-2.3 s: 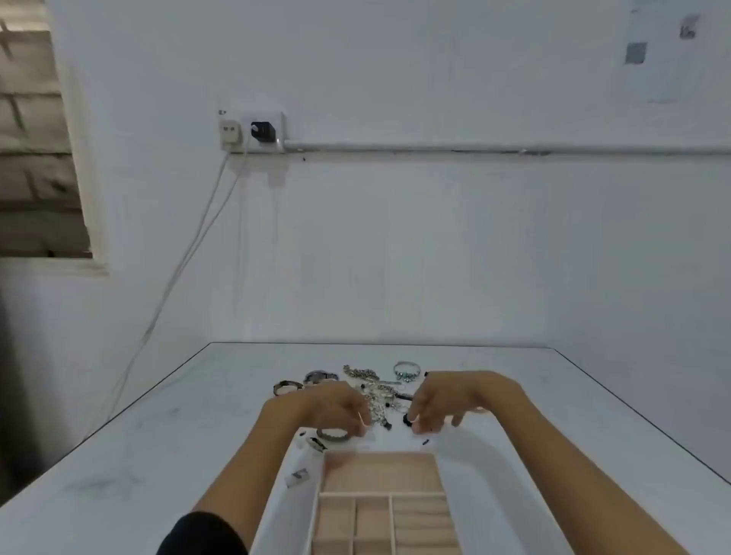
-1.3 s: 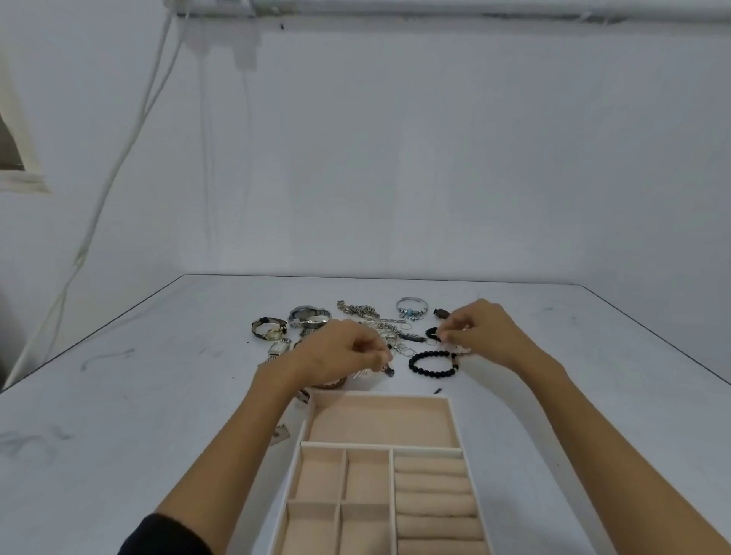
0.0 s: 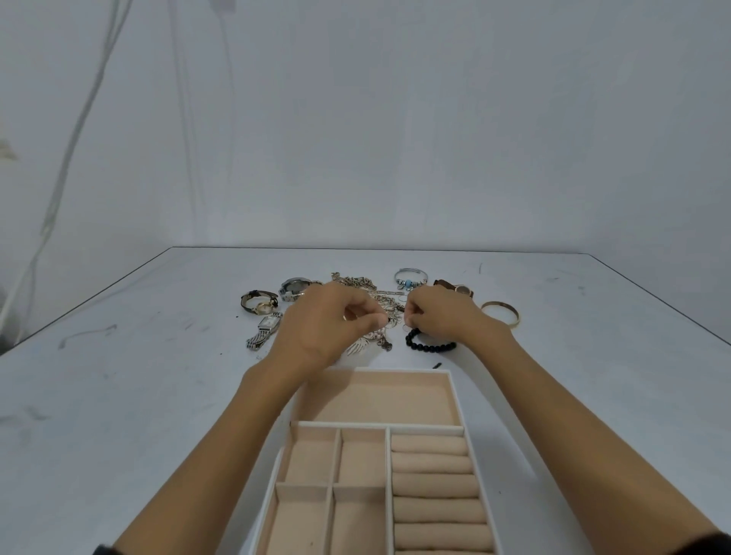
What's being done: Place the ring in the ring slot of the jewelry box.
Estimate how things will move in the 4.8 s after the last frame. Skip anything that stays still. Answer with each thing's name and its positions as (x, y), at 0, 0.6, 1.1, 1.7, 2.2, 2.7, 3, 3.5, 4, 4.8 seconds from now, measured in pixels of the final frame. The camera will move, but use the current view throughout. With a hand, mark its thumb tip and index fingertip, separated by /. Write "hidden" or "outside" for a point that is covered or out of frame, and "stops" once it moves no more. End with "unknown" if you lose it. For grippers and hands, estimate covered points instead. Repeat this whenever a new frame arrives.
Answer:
thin metal ring: hidden (411, 328) (396, 324) (436, 409) (452, 451) stops
thin metal ring: (383, 322) (380, 329) (386, 339) (406, 403) (392, 383) (393, 384) (393, 385) (400, 391) (405, 424) (407, 446)
left hand: (390, 317)/(386, 320) (381, 320)/(380, 325) (386, 336)/(385, 336) (411, 399)/(409, 391) (402, 376)/(398, 370) (403, 376)/(397, 373) (404, 380)/(398, 374) (407, 390)/(402, 387) (410, 426)/(411, 413) (418, 450)/(417, 443)
right hand: (417, 314)/(413, 323) (408, 329)/(407, 320) (393, 330)/(398, 321) (428, 409)/(433, 398) (439, 456)/(443, 448) (446, 446)/(440, 438) (447, 448)/(439, 438) (456, 365)/(439, 365) (469, 412)/(468, 364) (468, 411)/(466, 364)

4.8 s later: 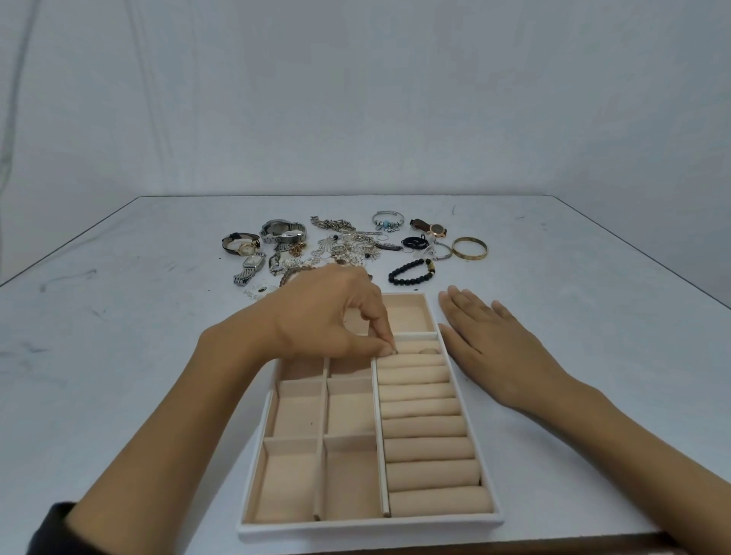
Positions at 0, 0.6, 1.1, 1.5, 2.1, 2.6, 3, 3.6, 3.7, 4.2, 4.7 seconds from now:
left hand: (398, 348)/(397, 345) (395, 348)/(404, 341) (340, 286)/(349, 284) (311, 247)/(313, 245) (326, 245)/(327, 241) (325, 243)/(330, 246) (328, 245)/(328, 247) (337, 247)/(322, 245) (336, 247)/(322, 245) (329, 245)/(330, 243) (329, 245)/(330, 244)
right hand: (441, 323)/(440, 287) (440, 324)/(439, 287) (441, 311)/(434, 294) (432, 244)/(425, 247) (409, 247)/(401, 238) (411, 242)/(401, 240) (409, 244)/(404, 243) (430, 234)/(410, 238) (429, 236)/(412, 239) (437, 230)/(416, 233) (419, 234)/(415, 234)

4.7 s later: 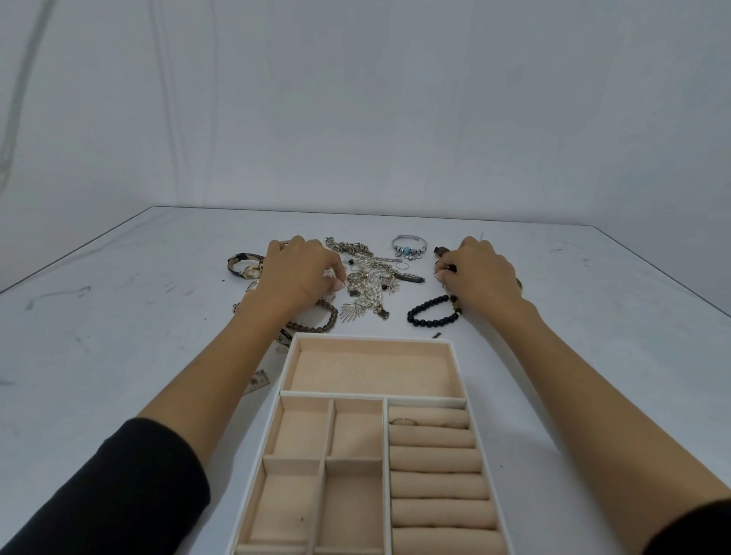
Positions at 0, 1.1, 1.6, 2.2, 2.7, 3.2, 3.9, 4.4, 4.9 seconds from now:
thin metal ring: hidden (430, 310) (465, 434) (457, 450) stops
thin metal ring: hidden (371, 283) (395, 343) (386, 336) (386, 336) (384, 335) (392, 365) (406, 426) (405, 430)
left hand: (342, 273)/(344, 271) (380, 283)/(363, 281) (401, 355)/(390, 356) (390, 346)/(376, 347) (391, 346)/(377, 347) (390, 346)/(375, 344) (398, 371)/(390, 369) (424, 445)/(420, 429) (422, 443)/(423, 429)
right hand: (443, 265)/(439, 264) (431, 301)/(434, 301) (464, 431)/(470, 436) (454, 441)/(447, 438) (460, 438)/(448, 431) (516, 429)/(463, 428) (517, 463)/(502, 383) stops

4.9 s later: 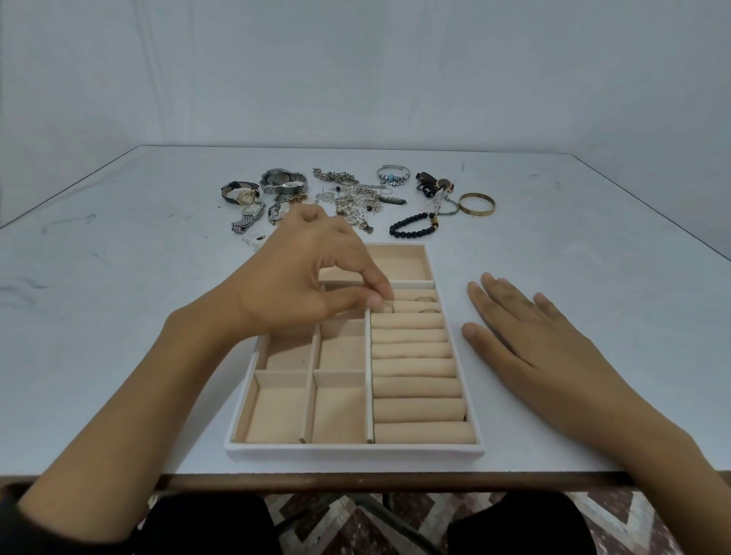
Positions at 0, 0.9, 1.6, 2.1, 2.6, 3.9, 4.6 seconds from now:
left hand: (394, 297)/(396, 294) (392, 301)/(397, 301) (331, 208)/(338, 209) (341, 220)/(349, 209) (347, 213)/(356, 208) (346, 214)/(357, 212) (345, 205)/(354, 211)
right hand: (469, 322)/(467, 272) (472, 323)/(467, 270) (442, 236)/(443, 240) (364, 217)/(367, 215) (390, 203)/(370, 200) (420, 202)/(394, 193) (396, 196)/(384, 198)

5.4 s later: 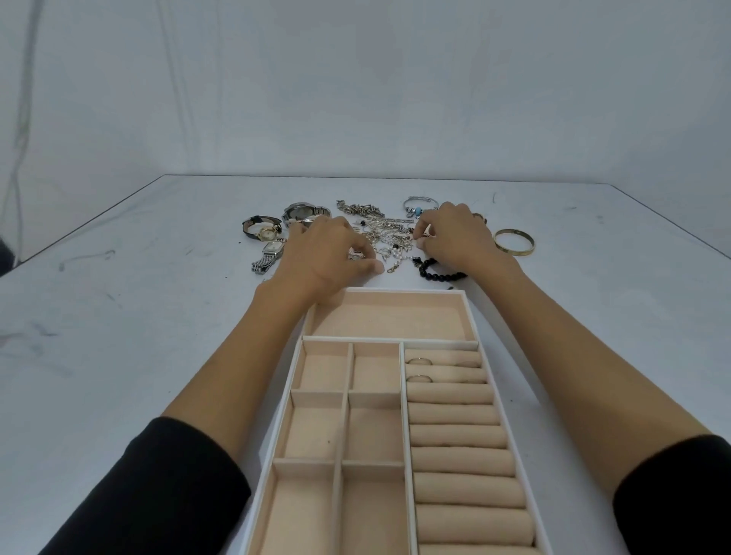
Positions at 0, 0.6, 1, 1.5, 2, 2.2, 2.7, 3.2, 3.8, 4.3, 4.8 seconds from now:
thin silver ring: (417, 241) (418, 230) (430, 227) (472, 368) (477, 401) stops
thin metal ring: (378, 262) (374, 258) (387, 248) (413, 331) (404, 326) (404, 327) (405, 335) (425, 358) (429, 396) stops
left hand: (384, 257)/(375, 254) (381, 246)/(374, 244) (401, 240)/(388, 239) (422, 322)/(415, 321) (412, 317)/(404, 314) (411, 316)/(404, 313) (417, 325)/(406, 318) (446, 359)/(431, 349) (446, 395)/(438, 388) (453, 393)/(448, 390) (450, 397)/(447, 388)
right hand: (422, 236)/(416, 236) (426, 224)/(421, 223) (431, 228)/(432, 227) (473, 367)/(480, 369) (472, 400)/(474, 408) (472, 397)/(476, 408) (470, 393)/(474, 393) (513, 399)/(502, 333) (513, 396)/(505, 329) stops

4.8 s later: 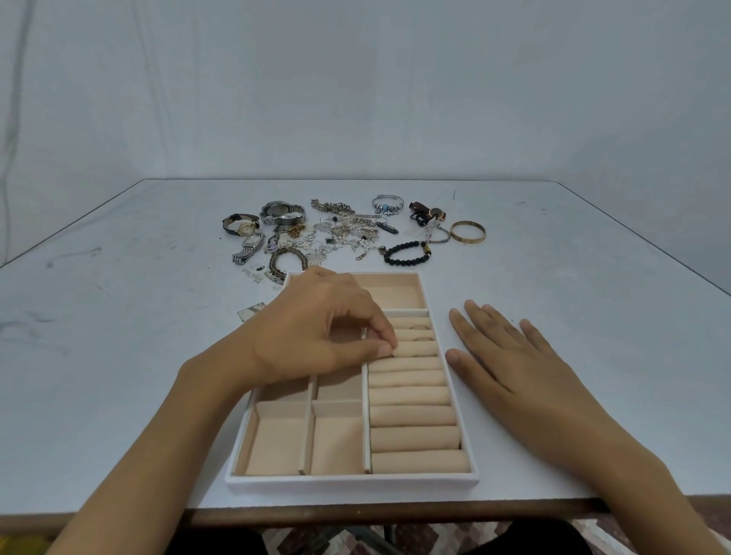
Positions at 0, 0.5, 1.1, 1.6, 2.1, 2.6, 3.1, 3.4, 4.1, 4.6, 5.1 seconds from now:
small silver ring: hidden hidden hidden hidden hidden hidden (384, 223) (383, 219) (395, 247) (419, 338) (425, 365)
thin dark metal ring: hidden hidden hidden hidden hidden hidden (354, 222) (351, 204) (356, 231) (365, 260) (363, 263)
left hand: (399, 345)/(399, 342) (367, 290)/(372, 288) (343, 231)/(351, 219) (340, 225)/(345, 226) (350, 212)/(362, 216) (358, 216)/(357, 216) (353, 212)/(349, 221) (350, 188)/(348, 198) (352, 219)/(355, 228) (363, 243)/(366, 250) (362, 249)/(364, 256)
right hand: (451, 344)/(448, 298) (458, 346)/(448, 297) (443, 316)/(438, 309) (408, 212)/(391, 208) (392, 212)/(372, 213) (383, 221)/(385, 220) (384, 221)/(388, 212) (384, 218)/(381, 211) (393, 247)/(396, 242) (417, 341)/(419, 334) (425, 356)/(414, 359)

